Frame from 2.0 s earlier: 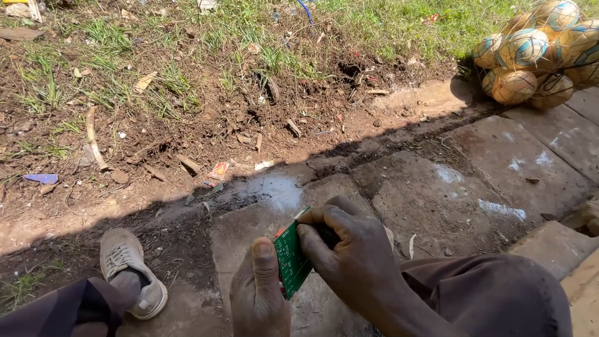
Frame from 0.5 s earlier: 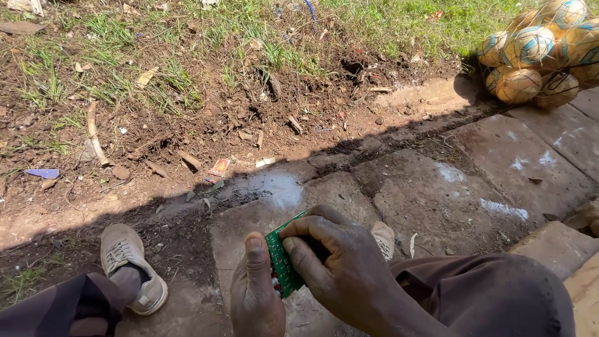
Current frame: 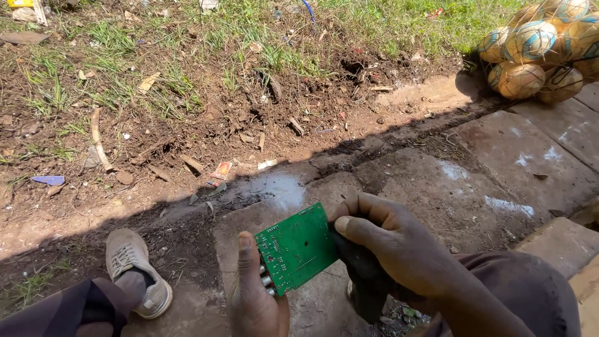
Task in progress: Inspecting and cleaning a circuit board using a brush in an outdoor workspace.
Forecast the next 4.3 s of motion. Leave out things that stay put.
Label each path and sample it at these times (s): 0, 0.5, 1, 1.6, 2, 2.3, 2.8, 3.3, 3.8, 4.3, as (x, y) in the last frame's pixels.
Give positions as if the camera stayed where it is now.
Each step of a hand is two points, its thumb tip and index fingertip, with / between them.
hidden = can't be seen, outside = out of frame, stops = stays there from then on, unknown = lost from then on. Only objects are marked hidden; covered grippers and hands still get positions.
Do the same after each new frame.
green circuit board: (296, 249) (288, 242) (270, 239) (256, 238) stops
black cloth: (363, 276) (391, 270) (375, 265) (355, 297) (360, 298) (352, 297) (348, 300) (346, 303) (341, 276) (333, 289)
left hand: (241, 239)/(268, 242) (225, 236)/(249, 219) (210, 241)/(236, 228) (200, 243)/(234, 243) (198, 244)/(234, 241) (198, 245)/(234, 240) (197, 245)/(236, 244) (198, 248)/(229, 245) (196, 247)/(229, 241) (198, 246)/(229, 232)
right hand: (338, 224)/(335, 230) (363, 219)/(355, 220) (354, 233)/(343, 226) (319, 256)/(307, 261) (313, 260)/(316, 267) (308, 268)/(308, 267) (322, 260)/(303, 262) (321, 262)/(304, 262) (320, 263)/(315, 263) (305, 279)/(301, 275)

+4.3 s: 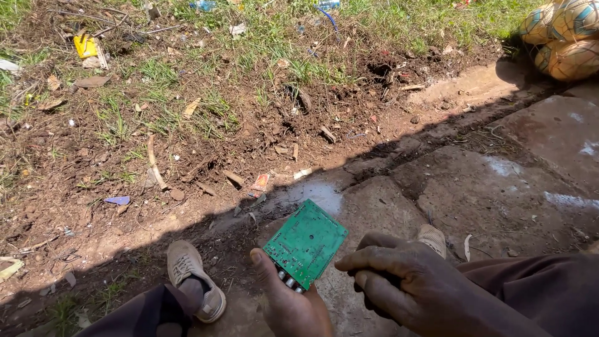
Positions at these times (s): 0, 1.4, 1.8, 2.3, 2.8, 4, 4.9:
green circuit board: (305, 244) (315, 246) (317, 246) (324, 247) (317, 245) (326, 251) (327, 251)
black cloth: (382, 292) (353, 297) (383, 268) (416, 284) (413, 290) (361, 285) (384, 296)
left hand: (253, 254)/(277, 241) (271, 254)/(311, 247) (268, 254)/(306, 241) (265, 256)/(263, 237) (262, 253)/(285, 234) (291, 256)/(319, 236) (289, 252)/(333, 244)
right hand: (354, 283)/(349, 279) (326, 292)/(321, 285) (355, 268)/(354, 267) (379, 241)/(373, 243) (372, 249)/(369, 253) (337, 280)/(330, 272) (350, 258)/(357, 253)

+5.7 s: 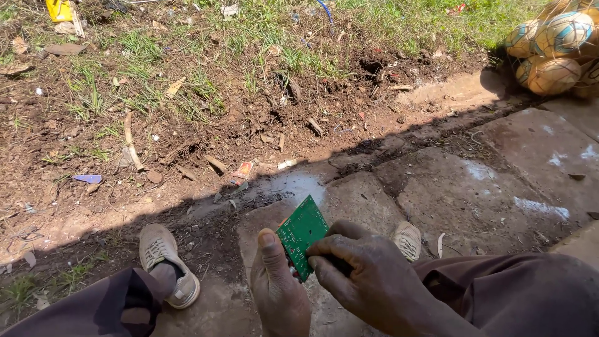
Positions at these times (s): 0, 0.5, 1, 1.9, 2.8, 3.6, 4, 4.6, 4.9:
green circuit board: (301, 238) (301, 235) (299, 235) (298, 233) (294, 229) (305, 232) (313, 238) stops
black cloth: (339, 265) (343, 260) (337, 266) (367, 275) (378, 281) stops
left hand: (264, 237)/(306, 240) (257, 235)/(304, 248) (259, 235)/(300, 248) (251, 237)/(278, 229) (236, 233)/(265, 213) (254, 232)/(287, 220) (255, 229)/(312, 216) (268, 229)/(302, 222) (270, 232)/(304, 220)
right hand: (311, 261)/(307, 254) (316, 259)/(318, 259) (311, 260)/(306, 255) (341, 230)/(338, 238) (340, 232)/(338, 240) (345, 228)/(343, 240) (354, 223)/(360, 236) (349, 224)/(340, 230) (347, 225)/(339, 235)

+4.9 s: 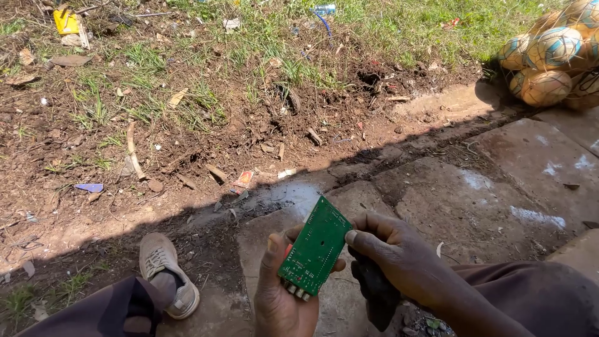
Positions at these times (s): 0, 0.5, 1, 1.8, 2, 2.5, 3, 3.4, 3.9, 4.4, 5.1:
green circuit board: (314, 246) (335, 248) (348, 264) (352, 265) (340, 267) (346, 274) (323, 255) (317, 256) stops
black cloth: (376, 290) (377, 306) (394, 317) (394, 309) (382, 312) (389, 314) (382, 300) (377, 296) (380, 293) (379, 294) (363, 261)
left hand: (274, 240)/(306, 229) (330, 270)/(333, 233) (379, 296)/(337, 233) (297, 250)/(333, 230) (312, 242)/(337, 235) (332, 247)/(338, 236) (307, 244)/(300, 230) (300, 242)/(294, 228) (314, 246)/(301, 230) (316, 246)/(305, 231) (317, 246)/(305, 233)
right hand: (347, 233)/(339, 243) (354, 262)/(310, 241) (374, 273)/(322, 240) (371, 266)/(318, 244) (345, 276)/(304, 252) (356, 282)/(311, 254) (342, 257)/(332, 262) (339, 253)/(352, 265) (340, 253)/(348, 266) (338, 255)/(349, 266) (327, 257)/(354, 259)

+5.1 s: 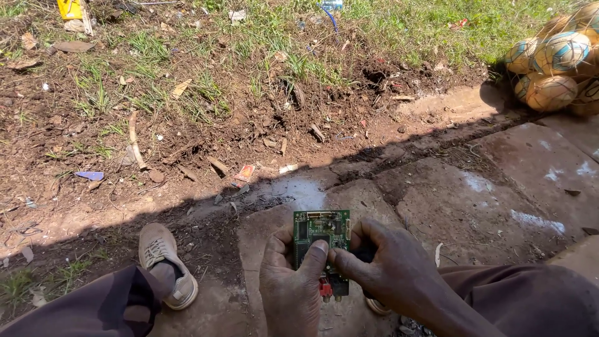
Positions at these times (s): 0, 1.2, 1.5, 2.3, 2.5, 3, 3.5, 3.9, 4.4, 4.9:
black cloth: (367, 258) (369, 265) (370, 272) (370, 275) (370, 275) (371, 276) (369, 276) (370, 278) stops
left hand: (321, 242)/(309, 229) (318, 243)/(308, 232) (319, 243)/(309, 236) (299, 232)/(311, 232) (301, 233)/(314, 229) (301, 235)/(315, 230) (298, 235)/(311, 230) (307, 237)/(315, 230) stops
right hand: (331, 254)/(358, 256) (328, 253)/(356, 259) (329, 251)/(356, 259) (329, 252)/(356, 259) (329, 252)/(357, 259) (330, 252)/(355, 259) (331, 255)/(345, 257) stops

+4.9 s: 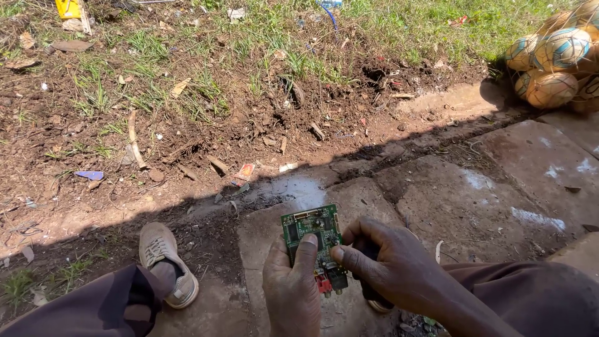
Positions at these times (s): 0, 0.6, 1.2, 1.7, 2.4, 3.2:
black cloth: (371, 279) (371, 279) (377, 279) (369, 278) (373, 278) (386, 271)
left hand: (308, 235)/(312, 233) (309, 235)/(314, 232) (304, 234)/(303, 220) (313, 229)/(316, 220) (306, 231)/(336, 225) (281, 234)/(329, 214)
right hand: (333, 251)/(346, 255) (332, 252)/(347, 255) (337, 243)/(353, 251) (329, 255)/(335, 262) (346, 239)/(338, 243) (357, 230)/(349, 234)

